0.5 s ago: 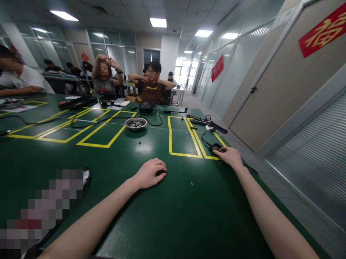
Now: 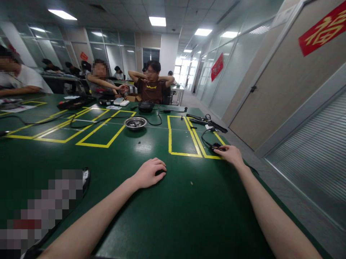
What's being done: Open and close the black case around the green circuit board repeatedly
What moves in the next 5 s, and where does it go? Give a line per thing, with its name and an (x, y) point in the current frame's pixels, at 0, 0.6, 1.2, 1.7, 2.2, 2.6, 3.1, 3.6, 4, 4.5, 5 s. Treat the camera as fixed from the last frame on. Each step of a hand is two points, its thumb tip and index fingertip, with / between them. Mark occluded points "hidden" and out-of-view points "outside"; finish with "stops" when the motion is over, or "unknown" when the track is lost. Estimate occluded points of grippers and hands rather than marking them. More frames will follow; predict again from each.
green circuit board with black power cord: (218, 148) (219, 149) (175, 164) (178, 185) (164, 182) (165, 183) (164, 178) (166, 179) (163, 192) stops
black plastic case top half: (217, 145) (217, 146) (173, 161) (170, 171) stops
black plastic case bottom half: (215, 150) (214, 150) (173, 170) (164, 195) stops
left hand: (165, 174)/(167, 174) (165, 174)/(167, 174) (166, 178)/(167, 163) (167, 197)/(166, 175) (168, 196)/(163, 179) (169, 193)/(164, 178) (166, 186)/(157, 176) (156, 179)/(153, 178) (151, 192)/(148, 187) (152, 192)/(150, 187) (156, 190)/(153, 189)
right hand: (214, 149)/(218, 149) (216, 152)/(218, 151) (178, 168)/(176, 168) (180, 191)/(175, 181) (169, 189)/(164, 180) (169, 193)/(164, 182) (170, 184)/(163, 176) (181, 179)/(180, 182) (179, 186)/(179, 192) (179, 188)/(178, 191) (175, 192)/(177, 196)

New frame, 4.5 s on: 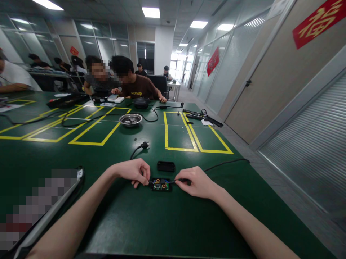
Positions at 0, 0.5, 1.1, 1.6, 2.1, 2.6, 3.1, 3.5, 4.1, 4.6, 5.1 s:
green circuit board with black power cord: (161, 185) (161, 186) (164, 179) (164, 179) hidden hidden hidden hidden hidden hidden hidden
black plastic case top half: (166, 165) (166, 165) (165, 166) (164, 170) (163, 177) (165, 177) (169, 178) (170, 177) (168, 180) (168, 174) (169, 176)
black plastic case bottom half: (162, 189) (161, 190) (164, 182) (164, 182) (164, 182) (166, 181) (169, 183) (170, 180) (168, 185) (169, 179) (170, 180)
left hand: (149, 187)/(147, 183) (153, 186)/(150, 185) (158, 167)/(156, 168) (157, 172)/(153, 168) (156, 178)/(153, 175) (167, 188)/(160, 178) (171, 190)/(157, 182) (174, 185)/(162, 180) (173, 174)/(162, 180) (169, 182)/(169, 174) (168, 184)/(169, 173)
right hand: (176, 183)/(175, 186) (172, 187)/(174, 190) (175, 167)/(176, 168) (173, 169)/(174, 171) (169, 178)/(172, 177) (169, 183)/(169, 177) (168, 189)/(169, 179) (170, 182)/(168, 180) (169, 181)/(168, 177) (174, 173)/(176, 176) (172, 188)/(170, 179)

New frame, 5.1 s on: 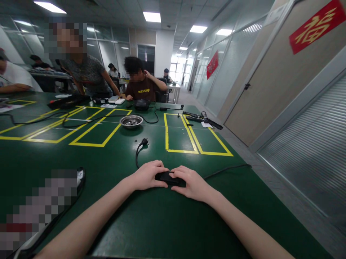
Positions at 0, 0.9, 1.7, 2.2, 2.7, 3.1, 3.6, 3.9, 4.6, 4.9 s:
green circuit board with black power cord: hidden hidden hidden hidden (213, 143) (214, 145) (214, 145) (214, 144) (213, 146) (212, 133)
black plastic case top half: (170, 178) (189, 153) (213, 142) (211, 142) (211, 140) (214, 141) (212, 141) (212, 141) (210, 144) (209, 130)
black plastic case bottom half: (170, 182) (188, 156) (212, 144) (210, 144) (209, 143) (211, 146) (210, 145) (210, 145) (207, 147) (205, 134)
left hand: (168, 186)/(169, 175) (166, 171)/(173, 157) (170, 179)/(175, 173) (169, 179)/(174, 173) stops
right hand: (172, 190)/(170, 181) (192, 152)/(192, 157) (210, 143)/(212, 143) (209, 145)/(210, 143) (213, 142)/(213, 141) (220, 142)/(219, 143) (209, 144)/(212, 147) (208, 145)/(213, 146) (208, 146)/(211, 146) (206, 135)/(207, 139)

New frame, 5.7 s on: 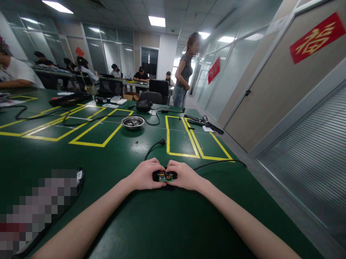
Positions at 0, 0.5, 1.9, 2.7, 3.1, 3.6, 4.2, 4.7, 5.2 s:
green circuit board with black power cord: (165, 176) (167, 175) (164, 174) (161, 183) (162, 183) (162, 183) (162, 183) hidden hidden
black plastic case top half: (164, 173) (165, 163) (165, 163) (165, 163) (165, 163) (165, 163) (164, 170) (164, 181) (168, 181)
left hand: (164, 185)/(165, 176) (164, 185)/(165, 170) (154, 173)/(150, 175) (156, 181)/(151, 182) (155, 181)/(150, 184) (158, 164)/(156, 162) (159, 173)/(158, 168) (154, 182)/(159, 178) (162, 184)/(162, 179)
right hand: (167, 182)/(165, 177) (179, 174)/(177, 176) (179, 176)/(175, 176) (172, 181)/(172, 185) (171, 182)/(172, 187) (173, 169)/(171, 161) (171, 173)/(168, 167) (175, 182)/(171, 181) (168, 189)/(165, 180)

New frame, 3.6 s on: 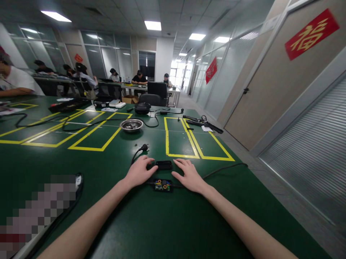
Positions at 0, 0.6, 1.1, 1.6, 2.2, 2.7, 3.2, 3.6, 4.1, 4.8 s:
black plastic case top half: (164, 165) (164, 172) (163, 183) (168, 183) (170, 183) (172, 183) (168, 184) (167, 180) (169, 180) (217, 139)
black plastic case bottom half: (163, 189) (163, 189) (163, 189) (167, 189) (170, 188) (171, 188) (170, 188) (168, 184) (170, 184) (215, 141)
left hand: (158, 166)/(156, 164) (159, 176)/(158, 171) (154, 185)/(159, 180) (162, 187)/(162, 181) (171, 186)/(162, 185) (173, 180)/(162, 185) (173, 179)/(168, 179) (167, 189)/(171, 175) (168, 188)/(172, 175) (166, 177)/(167, 178)
right hand: (173, 171)/(171, 163) (172, 175)/(168, 169) (176, 184)/(171, 183) (168, 192)/(165, 182) (169, 194)/(167, 184) (172, 189)/(170, 184) (173, 178)/(170, 181) (176, 175)/(177, 178) (172, 189)/(171, 185) (217, 140)/(219, 144)

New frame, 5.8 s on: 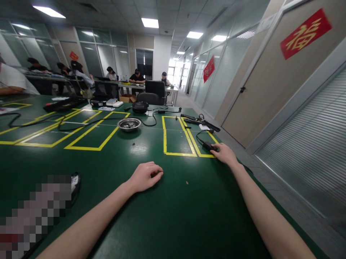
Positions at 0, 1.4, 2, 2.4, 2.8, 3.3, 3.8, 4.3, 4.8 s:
green circuit board with black power cord: hidden hidden hidden (213, 150) (212, 149) (214, 149) (214, 133) (163, 185) (172, 179)
black plastic case top half: (210, 146) (212, 145) (212, 145) (212, 145) (211, 145) (212, 147) (212, 131) (155, 181) (160, 177)
black plastic case bottom half: (209, 148) (210, 149) (210, 149) (209, 150) (208, 150) (208, 150) (211, 138) (166, 198) (166, 198)
left hand: (161, 174)/(162, 175) (161, 174)/(161, 177) (161, 174)/(161, 177) (161, 174)/(160, 177) (161, 174)/(160, 177) (161, 174)/(161, 178) (161, 173)/(161, 176) (167, 189)/(161, 181) (164, 193)/(161, 177)
right hand: (210, 150)/(210, 146) (210, 150)/(211, 150) (208, 150)/(212, 151) (211, 153)/(209, 152) (210, 151)/(212, 146) (208, 150)/(211, 151) (210, 137)/(209, 142) (165, 195)/(163, 190) (179, 181)/(174, 180)

